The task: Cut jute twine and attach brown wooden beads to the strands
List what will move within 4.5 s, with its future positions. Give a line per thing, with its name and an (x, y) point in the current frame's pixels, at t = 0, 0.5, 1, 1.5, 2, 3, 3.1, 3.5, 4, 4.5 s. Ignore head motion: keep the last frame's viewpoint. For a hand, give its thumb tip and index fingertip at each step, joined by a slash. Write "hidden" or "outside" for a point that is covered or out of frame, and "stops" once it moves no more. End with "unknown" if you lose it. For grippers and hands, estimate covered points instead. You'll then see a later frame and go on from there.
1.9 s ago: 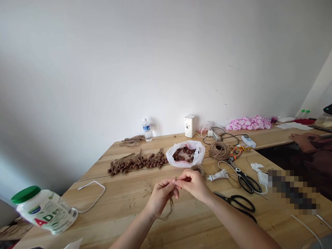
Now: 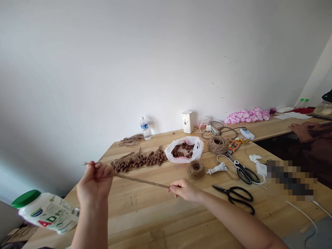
black scissors: (233, 196) (233, 196) (233, 196) (233, 196) (227, 193) (190, 204) (189, 205) (185, 204) (198, 197) (232, 191)
bundle of jute twine strands: (137, 180) (130, 183) (151, 193) (143, 191) (141, 187) (143, 187) (144, 187) (145, 187) (144, 186) (147, 187)
left hand: (94, 163)/(91, 165) (81, 172)/(80, 175) (140, 168)/(129, 162) (178, 182)/(176, 188) (175, 181)/(175, 185) (177, 187)/(179, 192) (177, 187)/(178, 192) (178, 189)/(177, 196) (173, 181)/(176, 186) (173, 176)/(177, 178)
right hand: (168, 187)/(167, 193) (171, 185)/(170, 189) (173, 187)/(174, 191) (176, 181)/(176, 183) (235, 194)/(227, 191) (190, 202)/(182, 202) (188, 201)/(180, 201) (184, 200)/(178, 200) (193, 195)/(192, 192) (198, 186)/(197, 185)

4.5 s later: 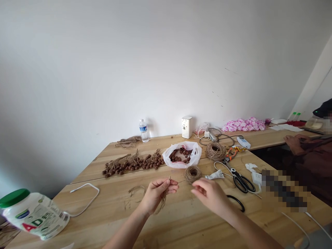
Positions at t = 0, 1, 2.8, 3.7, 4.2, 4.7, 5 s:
black scissors: (233, 200) (233, 200) (233, 200) (233, 200) (222, 209) (195, 212) (199, 219)
bundle of jute twine strands: (144, 192) (145, 190) (152, 183) (144, 192) (142, 195) (144, 196) (145, 196)
left hand: (171, 181)/(175, 183) (172, 184)/(174, 186) (140, 167)/(130, 165) (175, 184)/(173, 190) (173, 182)/(174, 189) (169, 180)/(169, 187) (169, 181)/(168, 189)
right hand: (196, 192)/(195, 191) (169, 180)/(172, 181) (179, 176)/(177, 181) (187, 182)/(182, 180) (229, 213)/(218, 201) (203, 222)/(185, 209) (198, 220)/(184, 219)

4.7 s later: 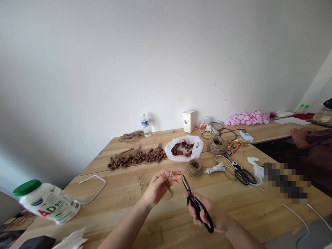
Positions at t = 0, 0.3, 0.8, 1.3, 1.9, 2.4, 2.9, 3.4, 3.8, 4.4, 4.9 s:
black scissors: (196, 202) (200, 209) (191, 202) (201, 201) (229, 196) stops
bundle of jute twine strands: (146, 187) (147, 187) (150, 189) (147, 189) (147, 188) (148, 188) (170, 187) (159, 186) (147, 181) (134, 178) (151, 187)
left hand: (170, 172)/(171, 179) (171, 174)/(170, 181) (175, 182)/(173, 187) (173, 178)/(171, 182) (174, 176)/(176, 179) (175, 175)/(177, 179) (171, 174)/(172, 180) (147, 162)/(147, 165) (120, 155)/(118, 159) unknown
right hand: (203, 211)/(186, 200) (199, 209)/(186, 208) (184, 195)/(177, 197) (192, 201)/(193, 196) (179, 181)/(180, 180) (177, 173)/(177, 175) (172, 173)/(166, 171) (164, 189)/(160, 199) (163, 193)/(158, 204) (173, 181)/(174, 187) (176, 184)/(178, 188)

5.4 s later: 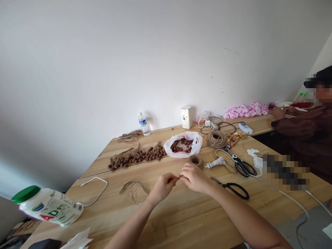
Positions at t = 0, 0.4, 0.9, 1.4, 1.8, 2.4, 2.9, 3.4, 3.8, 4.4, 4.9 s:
black scissors: (230, 188) (225, 193) (226, 195) (201, 196) (191, 193) (189, 191) (228, 191) (234, 190) stops
bundle of jute twine strands: (143, 187) (139, 186) (139, 186) (139, 185) (141, 185) (143, 186) (141, 186) (143, 186) (146, 186) (149, 187) (170, 190)
left hand: (177, 179)/(176, 184) (177, 174)/(176, 179) (178, 175)/(178, 179) (178, 175)/(181, 178) (178, 177)/(180, 183) (179, 178)/(180, 181) (172, 173)/(174, 174) (175, 172)/(177, 174) (179, 174)/(181, 183) (181, 179)/(183, 182) (166, 169)/(166, 174)
right hand: (182, 176)/(182, 176) (239, 193)/(230, 187) (236, 199)/(225, 188) (205, 199)/(195, 195) (185, 188)/(184, 193) (181, 184)/(181, 191) (227, 186)/(223, 184) (177, 175)/(178, 178) (179, 174)/(179, 179) (180, 177)/(181, 180) (173, 182)/(172, 174)

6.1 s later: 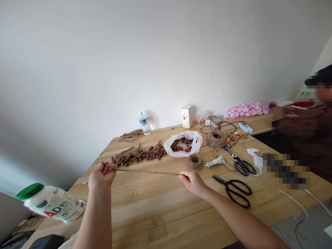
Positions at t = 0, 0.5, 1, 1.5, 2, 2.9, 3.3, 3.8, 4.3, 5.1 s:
bundle of jute twine strands: (145, 172) (152, 187) (149, 181) (150, 180) (151, 182) (152, 181) (153, 181) stops
left hand: (106, 161)/(101, 162) (139, 164)/(127, 159) (182, 180)/(178, 186) (180, 177)/(179, 179) (181, 177)/(181, 178) (181, 176)/(181, 178) (183, 177)/(181, 178) (184, 178)/(182, 179) (180, 175)/(180, 178) (181, 176)/(180, 180)
right hand: (180, 175)/(178, 179) (181, 182)/(182, 188) (183, 181)/(183, 184) (196, 162)/(194, 163) (183, 173)/(184, 175) (182, 175)/(182, 176) (184, 178)/(185, 177) (184, 173)/(185, 176) (183, 176)/(182, 177) (182, 177)/(184, 178)

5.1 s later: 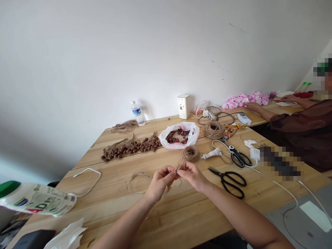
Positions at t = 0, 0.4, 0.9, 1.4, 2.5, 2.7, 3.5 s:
left hand: (176, 171)/(175, 174) (177, 171)/(177, 173) (179, 173)/(178, 174) (179, 172)/(178, 175) (170, 170)/(176, 168) (172, 172)/(176, 174) (176, 175)/(174, 184)
right hand: (177, 172)/(179, 172) (178, 172)/(180, 172) (180, 174)/(182, 172) (180, 172)/(181, 172) (183, 163)/(180, 160) (185, 163)/(182, 161) (178, 173)/(174, 172)

